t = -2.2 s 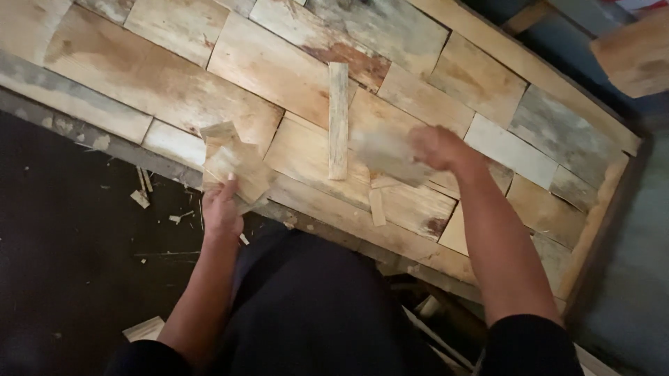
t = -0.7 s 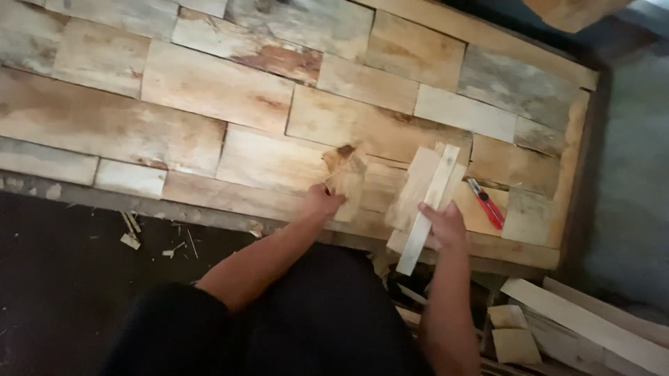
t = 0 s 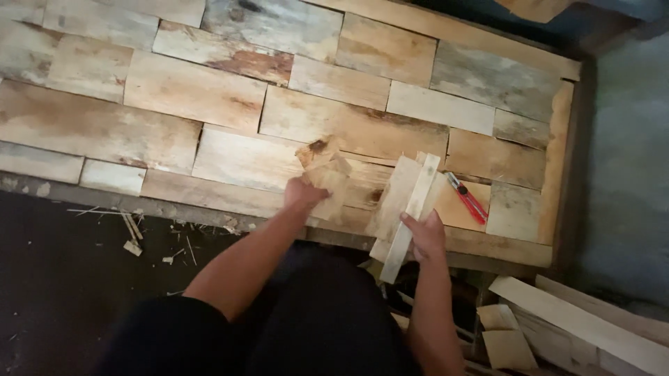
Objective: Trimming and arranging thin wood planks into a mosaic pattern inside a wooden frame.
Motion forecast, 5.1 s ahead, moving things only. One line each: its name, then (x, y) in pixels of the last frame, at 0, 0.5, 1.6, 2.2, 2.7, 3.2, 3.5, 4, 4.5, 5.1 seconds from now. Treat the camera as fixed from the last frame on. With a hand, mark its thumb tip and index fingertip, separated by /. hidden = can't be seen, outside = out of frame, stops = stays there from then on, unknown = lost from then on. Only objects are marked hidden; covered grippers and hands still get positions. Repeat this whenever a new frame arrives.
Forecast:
bunch of small wood veneer scraps: (325, 178) (326, 128) (184, 295) hidden hidden hidden hidden hidden hidden hidden
bundle of thin wood planks with a long strip: (408, 209) (407, 182) (272, 191) (246, 166) (262, 182) (258, 184) (273, 193) (400, 226) (480, 284) (506, 295)
left hand: (329, 189)/(319, 185) (310, 127)/(310, 115) (188, 300)/(185, 309) (157, 153)/(121, 143) (187, 131)/(137, 106) (185, 133)/(131, 105) (232, 174)/(225, 161) (319, 222)/(322, 206) (297, 220)/(294, 220) (315, 224)/(310, 224)
right hand: (402, 214)/(411, 201) (412, 200)/(419, 186) (329, 184)/(332, 168) (302, 175)/(313, 165) (305, 199)/(317, 190) (300, 204)/(311, 194) (293, 215)/(304, 206) (357, 235)/(364, 225) (455, 295)/(463, 294) (467, 301)/(485, 301)

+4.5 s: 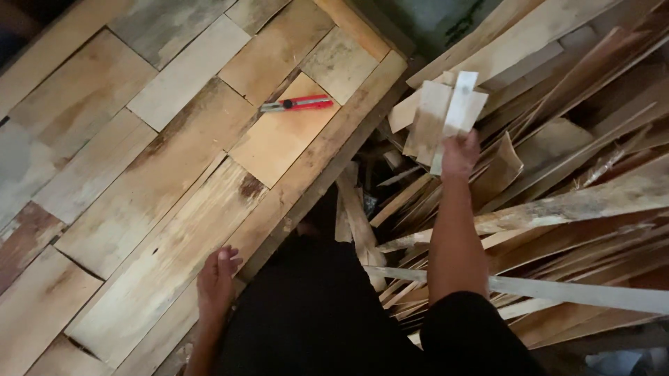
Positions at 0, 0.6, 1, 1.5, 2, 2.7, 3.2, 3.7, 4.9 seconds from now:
bundle of thin wood planks with a long strip: (445, 120) (491, 92) (487, 83) (490, 83) (497, 88) (495, 81) (503, 107) (503, 107) hidden
red utility knife: (298, 103) (298, 103) (298, 103) (298, 103) (298, 103) (298, 103) (298, 103) (330, 39) (113, 339)
left hand: (223, 254)/(230, 248) (240, 240)/(245, 237) (247, 240)/(249, 237) (237, 244)/(242, 241) (243, 239)/(250, 236) (239, 226)/(244, 224) (248, 226)/(250, 227) (247, 247)/(244, 246) (246, 359)/(256, 356)
right hand: (447, 137)/(456, 127) (470, 124)/(488, 104) (462, 118)/(475, 112) (468, 115)/(478, 112) (475, 109)/(500, 109) (465, 110)/(495, 108) (380, 112)/(387, 100) (343, 51)/(339, 38) (123, 345)/(106, 339)

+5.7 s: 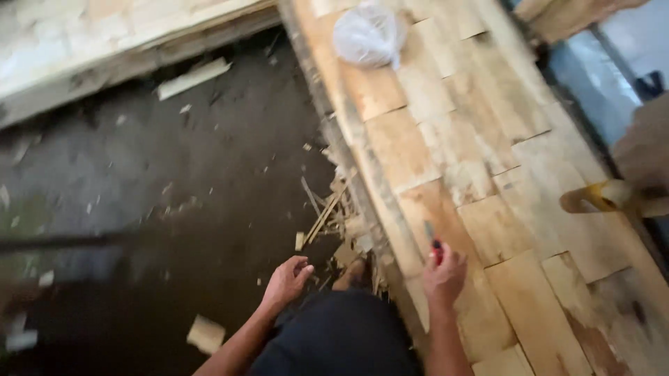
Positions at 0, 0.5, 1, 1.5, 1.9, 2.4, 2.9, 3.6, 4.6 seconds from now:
red utility knife: (436, 248) (360, 179) (364, 162) (383, 105) (393, 101) (375, 97) stops
knotted translucent plastic bag with round contents: (369, 37) (369, 37) (369, 37) (369, 37) (369, 37) (327, 48) (340, 93) (339, 52) (339, 52)
left hand: (310, 268)/(304, 259) (281, 186)/(280, 181) (273, 99)/(276, 96) (289, 63)/(288, 56) (274, 21)/(274, 12) (283, 8)/outside (283, 5)/outside (288, 4)/outside outside
right hand: (434, 256)/(446, 247) (359, 193)/(368, 181) (360, 175)/(376, 176) (379, 117)/(392, 116) (387, 115)/(400, 114) (328, 64)/(351, 73) (350, 103)/(358, 112) (300, 23)/(318, 13) (284, 5)/outside

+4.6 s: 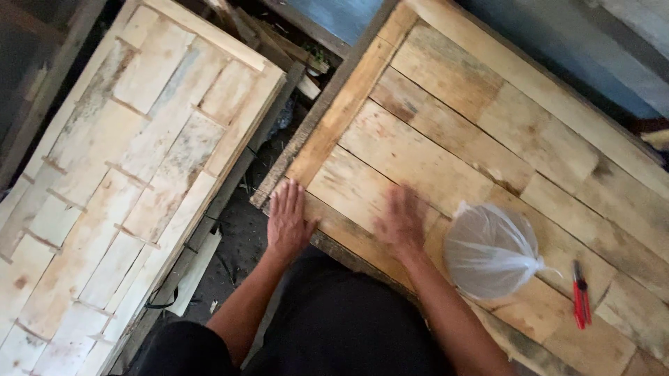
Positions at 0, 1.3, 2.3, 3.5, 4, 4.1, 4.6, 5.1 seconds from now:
left hand: (319, 216)/(299, 186) (301, 214)/(300, 201) (341, 200)/(345, 171) (372, 185)/(372, 157) (377, 154)/(381, 126) (387, 154)/(388, 119) (393, 128)/(396, 89) (419, 69)/(402, 28)
right hand: (372, 219)/(389, 188) (305, 204)/(308, 189) (384, 241)/(413, 222) (378, 139)/(403, 116) (408, 118)/(435, 97) (429, 129)/(457, 110) (447, 130)/(477, 114) (448, 127)/(479, 110)

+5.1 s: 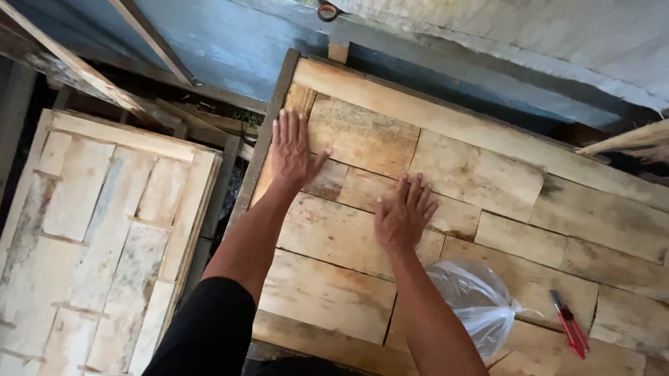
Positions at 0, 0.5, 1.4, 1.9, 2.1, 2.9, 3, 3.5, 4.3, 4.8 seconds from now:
left hand: (332, 147)/(300, 110) (342, 113)/(313, 77) (392, 155)/(398, 113) (342, 93)/(312, 57) (376, 130)/(367, 88) (363, 194)/(349, 152) (348, 189)/(330, 148) (392, 198)/(389, 166) (396, 197)/(395, 166) (399, 197)/(397, 164)
right hand: (380, 199)/(406, 175) (380, 196)/(407, 172) (381, 196)/(408, 172) (382, 195)/(411, 171) (385, 195)/(411, 171) (384, 202)/(415, 179) (384, 201)/(415, 179) (399, 200)/(422, 179) (462, 150)/(497, 139) (456, 157)/(479, 127)

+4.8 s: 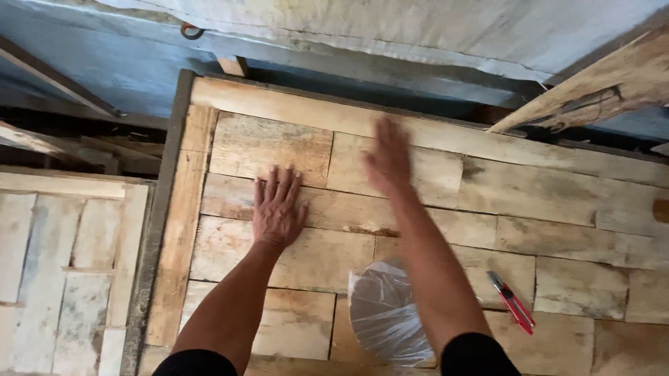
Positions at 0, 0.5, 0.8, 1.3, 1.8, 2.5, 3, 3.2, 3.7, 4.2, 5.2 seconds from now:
left hand: (306, 204)/(297, 171) (310, 204)/(302, 172) (309, 199)/(305, 170) (307, 200)/(306, 171) (308, 200)/(306, 172) (307, 201)/(307, 172) (317, 263)/(319, 224) (307, 289)/(300, 242) (305, 340)/(297, 293) (301, 302)/(277, 260) (309, 349)/(304, 329)
right hand: (364, 153)/(380, 119) (403, 165)/(420, 138) (338, 190)/(365, 154) (366, 200)/(403, 184) (373, 215)/(414, 204) (326, 258)/(350, 230) (326, 246)/(350, 216) (326, 246)/(349, 216) (327, 249)/(350, 219) (329, 251)/(352, 221) (401, 282)/(408, 260)

